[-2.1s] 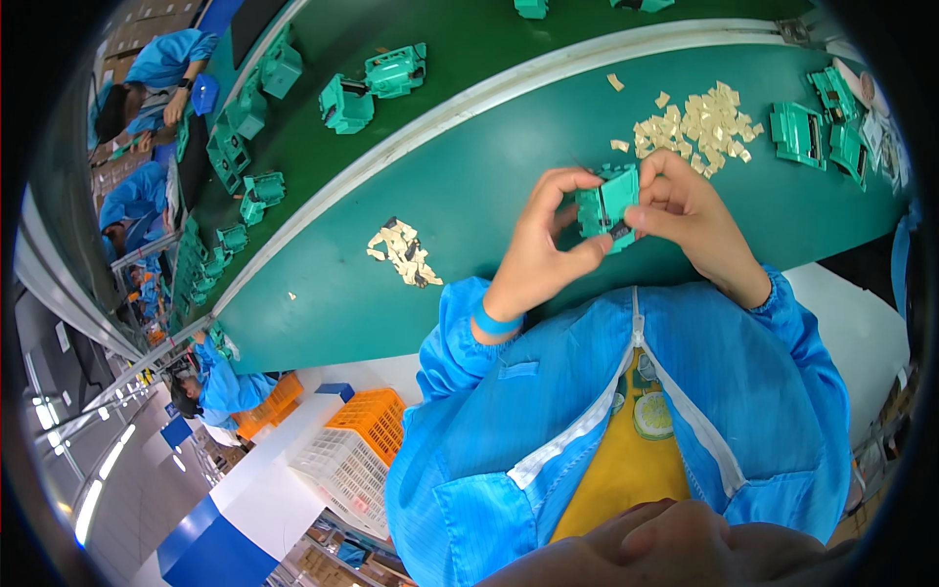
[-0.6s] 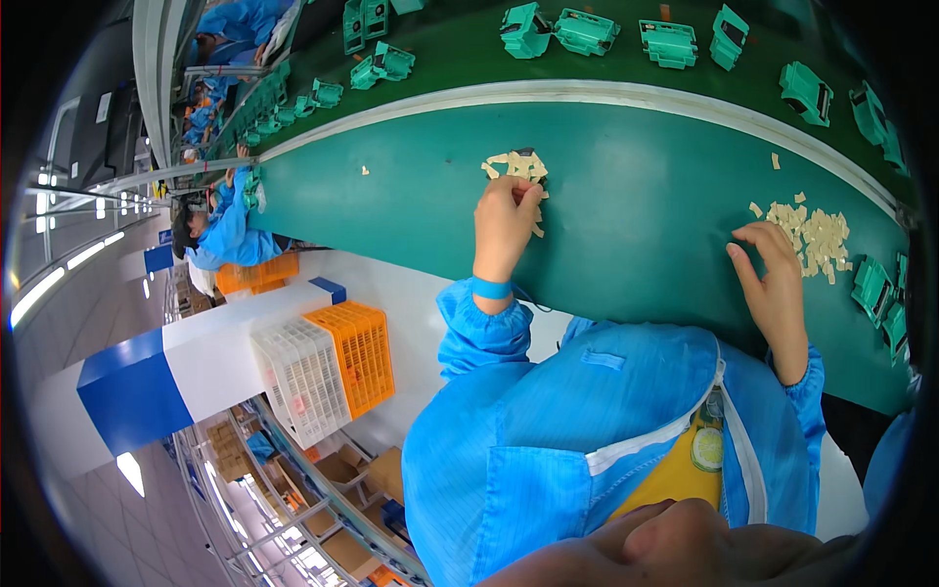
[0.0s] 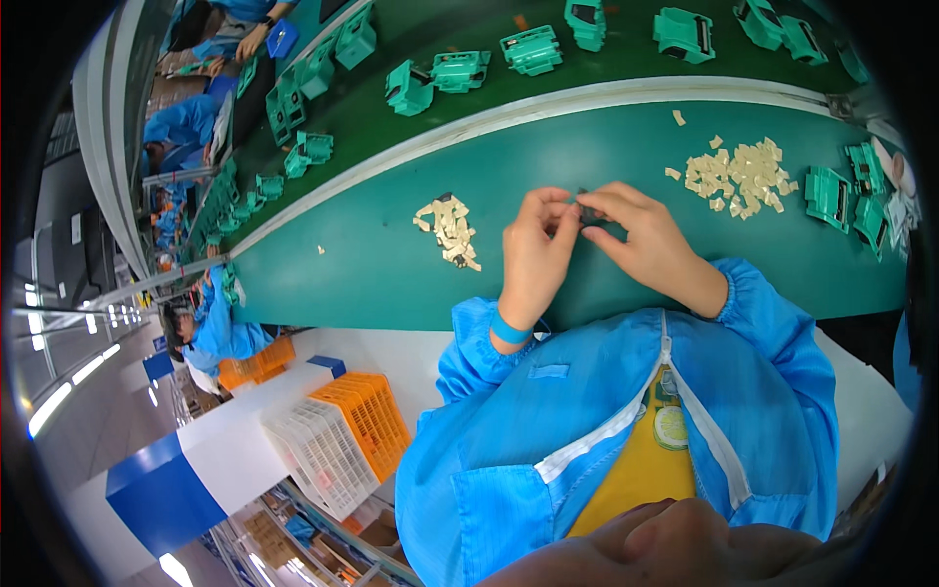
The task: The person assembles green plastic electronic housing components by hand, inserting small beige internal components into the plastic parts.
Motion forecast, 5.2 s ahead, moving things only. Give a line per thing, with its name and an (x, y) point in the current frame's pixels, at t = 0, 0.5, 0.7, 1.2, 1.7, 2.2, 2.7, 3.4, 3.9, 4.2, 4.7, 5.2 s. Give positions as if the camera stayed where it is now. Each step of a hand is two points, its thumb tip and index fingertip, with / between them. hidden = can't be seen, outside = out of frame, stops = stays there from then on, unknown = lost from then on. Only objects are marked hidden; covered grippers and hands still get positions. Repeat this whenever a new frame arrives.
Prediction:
green plastic housing: (684, 34) (684, 34) (684, 34) (684, 34) (684, 34) (684, 34) (684, 34) (684, 34) (684, 34) (684, 34) (627, 39) (660, 217)
small beige-backed black strip: (585, 214) (616, 209) (614, 214) (635, 209) (687, 210) (746, 188) (728, 185) (724, 190) (711, 176) (706, 179) (647, 0) (679, 102)
small beige-backed black strip: hidden (620, 187) (613, 190) (462, 207) (508, 221) stops
left hand: (570, 210)/(563, 197) (602, 215)/(598, 195) (581, 217)/(577, 201) (495, 207)/(488, 201) (680, 219)/(683, 209) (696, 172)/(695, 167) (724, 196)/(721, 186) (717, 201)/(717, 192) (704, 190)/(705, 181) (689, 192)/(697, 180) (655, 173)/(657, 159) (611, 182)/(609, 168)
right hand: (594, 224)/(587, 205) (629, 205)/(617, 209) (623, 208)/(616, 211) (649, 211)/(642, 210) (692, 220)/(683, 208) (759, 192)/(752, 180) (740, 190)/(737, 182) (734, 204)/(733, 197) (753, 160)/(758, 161) (706, 164)/(714, 189) (652, 60)/outside (658, 208)/(648, 139)

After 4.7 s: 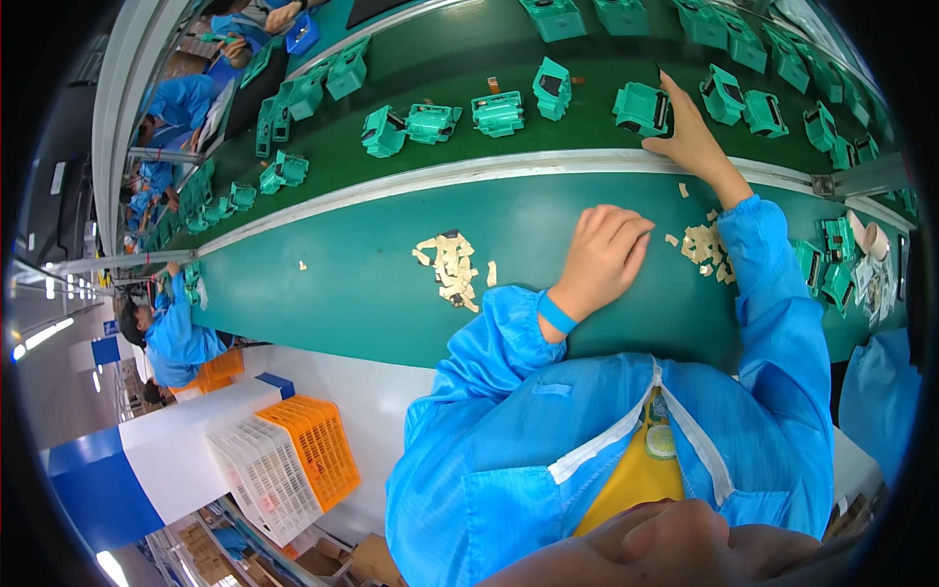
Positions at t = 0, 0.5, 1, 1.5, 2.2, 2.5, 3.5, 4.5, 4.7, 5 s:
green plastic housing: (641, 109) (651, 286) (663, 266) (660, 265) (662, 265) (662, 263) (674, 272) (676, 266) stops
small beige-backed black strip: (660, 70) (673, 173) (669, 290) stops
left hand: (642, 239)/(647, 226) (601, 244)/(601, 231) (643, 309)/(655, 259) (643, 305)/(655, 260) (645, 301)/(654, 261) (645, 300)/(654, 260) (661, 318)/(665, 263) (647, 301)/(655, 257) stops
right hand: (652, 129)/(662, 68) (639, 272)/(637, 204) (676, 290)/(682, 291) (665, 299)/(673, 298) (663, 299)/(670, 298) (663, 298)/(671, 297) (673, 299)/(678, 301) (669, 296)/(676, 299) (668, 297)/(677, 298) (673, 284)/(690, 272)

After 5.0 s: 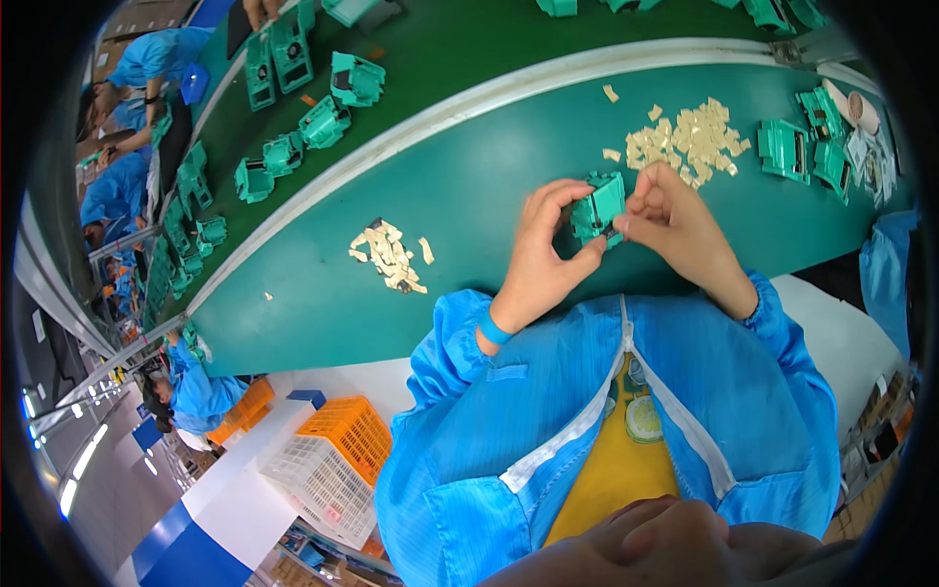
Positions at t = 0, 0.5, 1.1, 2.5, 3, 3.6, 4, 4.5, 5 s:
green plastic housing: (599, 210) (452, 32) (444, 49) stops
small beige-backed black strip: hidden hidden hidden hidden (651, 178) (683, 150) (676, 160) stops
left hand: (598, 243)/(588, 190) (490, 51)/(464, 18) (426, 237)/(409, 232) (640, 195)/(643, 180) (638, 177)/(643, 169) (679, 155)/(680, 142) (671, 167)/(666, 157) (672, 174)/(672, 161) (676, 169)/(681, 159)
right hand: (618, 220)/(637, 200) (654, 181)/(654, 177) (635, 192)/(634, 189) (649, 197)/(645, 186) (662, 193)/(660, 187) (691, 164)/(687, 151) (690, 174)/(691, 163) stops

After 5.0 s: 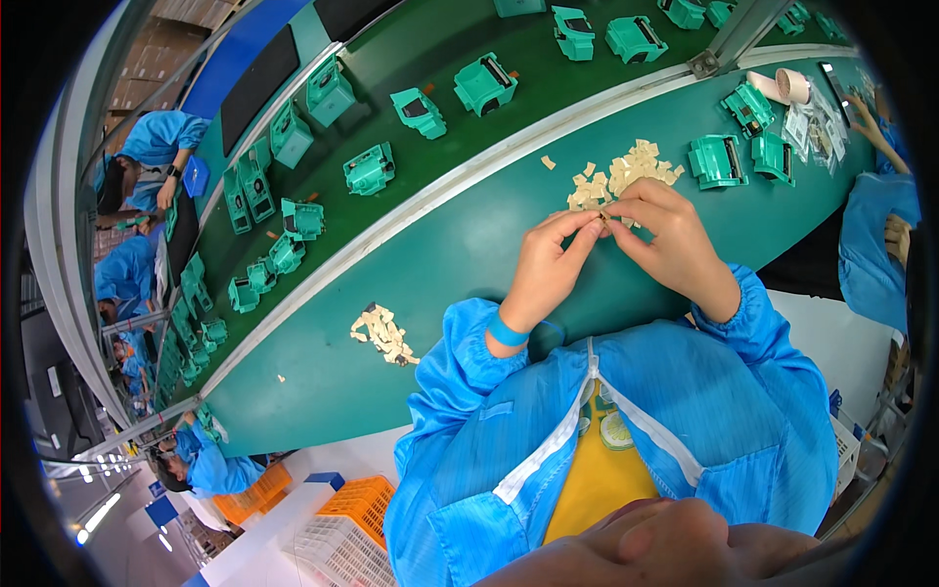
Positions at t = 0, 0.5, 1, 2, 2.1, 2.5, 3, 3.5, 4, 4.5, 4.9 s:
green plastic housing: (486, 84) (486, 84) (486, 84) (486, 84) (486, 84) (480, 105) (566, 253) (556, 265) (553, 260) stops
small beige-backed black strip: (603, 217) (608, 222) (610, 219) (617, 176) (636, 162) (633, 196) (614, 240) (598, 257) (598, 266) stops
left hand: (598, 227)/(604, 215) (601, 230)/(604, 219) (604, 227)/(605, 219) (600, 185)/(610, 160) (575, 158)/(581, 131) (492, 133)/(486, 127) (538, 266)/(544, 257) (581, 286)/(564, 237) stops
right hand: (617, 227)/(614, 215) (620, 227)/(616, 217) (619, 226)/(616, 217) (628, 162)/(631, 177) (646, 156)/(645, 167) (641, 186)/(645, 189) (622, 232)/(628, 228) (601, 257)/(610, 251) (596, 269)/(607, 262) stops

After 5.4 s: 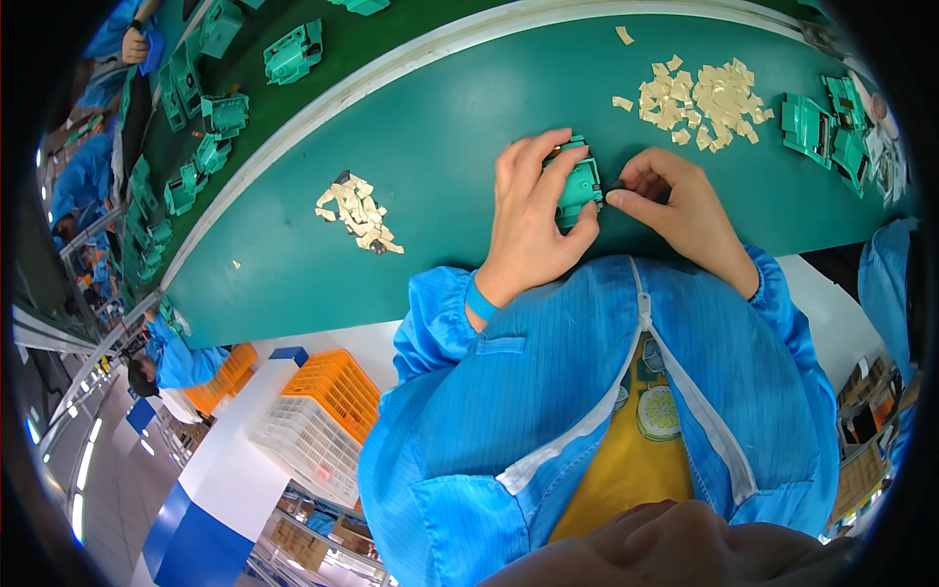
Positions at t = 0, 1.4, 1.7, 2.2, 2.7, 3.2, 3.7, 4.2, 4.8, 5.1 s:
green plastic housing: (578, 183) (593, 185) (595, 174) outside outside stops
small beige-backed black strip: (609, 192) (596, 210) (597, 199) hidden hidden hidden hidden hidden hidden hidden
small beige-backed black strip: hidden hidden hidden hidden hidden hidden (478, 161) (621, 136) (634, 139) (634, 149)
left hand: (581, 210)/(584, 151) (587, 225)/(568, 166) (576, 214)/(570, 153) outside (413, 189)/(399, 182) (381, 201)/(371, 195) (451, 159)/(453, 141) (611, 145)/(607, 122) (610, 146)/(613, 130) (612, 154)/(618, 139)
right hand: (619, 193)/(636, 183) (610, 208)/(626, 205) (609, 187)/(624, 170) (632, 143)/(634, 138) (641, 134)/(639, 130) (641, 136)/(640, 130) (597, 172)/(597, 158) (634, 145)/(637, 139) (651, 146)/(641, 139) (655, 147)/(644, 133)

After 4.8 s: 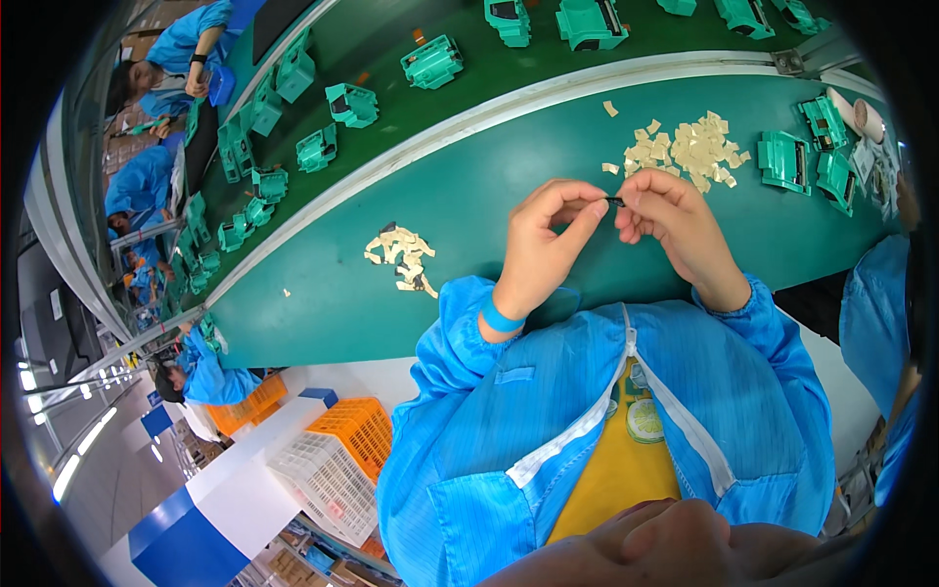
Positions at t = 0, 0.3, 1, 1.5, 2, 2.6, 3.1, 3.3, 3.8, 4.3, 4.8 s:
green plastic housing: (591, 21) (591, 21) (591, 21) (591, 21) (591, 21) (591, 21) (591, 21) (591, 21) (591, 21) (591, 21) (596, 128)
small beige-backed black strip: (615, 200) (614, 208) (617, 202) (638, 190) (669, 169) (665, 172) (662, 176) (663, 182) (649, 163) (664, 175) (678, 187)
left hand: (595, 208)/(597, 193) (596, 214)/(600, 201) (609, 212)/(608, 202) (620, 195)/(617, 190) (657, 157)/(657, 145) (657, 183)/(659, 173) (651, 188)/(654, 178) (651, 193)/(653, 182) (638, 177)/(644, 168) (642, 144)/(657, 118) (563, 115)/(563, 128)
right hand: (629, 205)/(621, 199) (631, 205)/(623, 193) (624, 206)/(618, 203) (654, 195)/(647, 192) (683, 173)/(677, 158) (677, 181)/(678, 174) (675, 187)/(674, 177) (675, 192)/(674, 182) (684, 145)/(691, 147) (691, 137)/(690, 154) (685, 177)/(686, 183)

